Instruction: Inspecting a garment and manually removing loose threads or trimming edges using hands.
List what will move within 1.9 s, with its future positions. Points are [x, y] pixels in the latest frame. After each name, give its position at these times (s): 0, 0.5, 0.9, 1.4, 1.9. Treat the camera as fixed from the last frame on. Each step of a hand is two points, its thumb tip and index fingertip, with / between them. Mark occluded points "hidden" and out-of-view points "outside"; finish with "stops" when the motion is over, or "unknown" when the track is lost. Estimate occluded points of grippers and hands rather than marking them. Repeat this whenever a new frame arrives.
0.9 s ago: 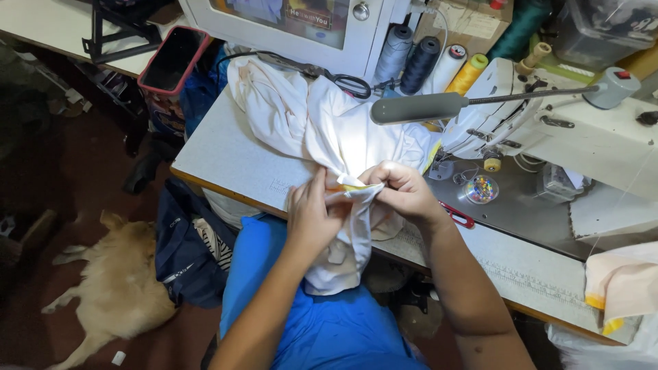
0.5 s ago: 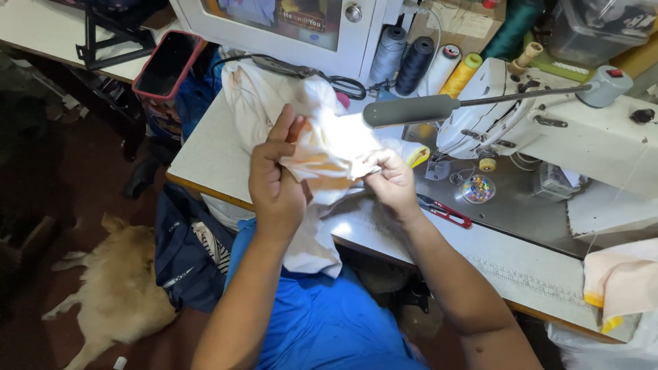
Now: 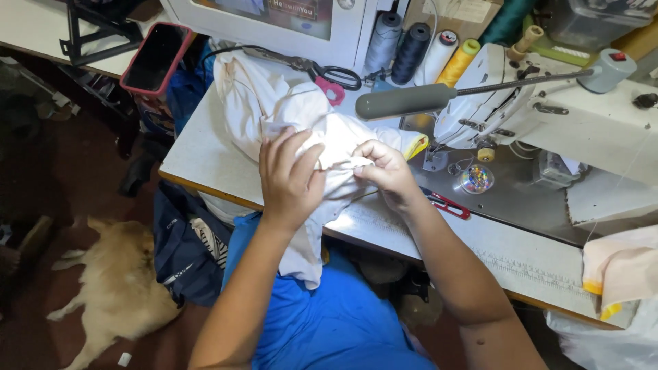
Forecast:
left hand: [316, 163]/[321, 150] [306, 162]/[313, 154] [333, 187]/[330, 176] [318, 176]/[314, 167] [318, 173]/[311, 151]
right hand: [354, 169]/[354, 160] [351, 184]/[351, 179] [351, 183]/[345, 176] [345, 186]/[345, 182] [351, 180]/[353, 177]

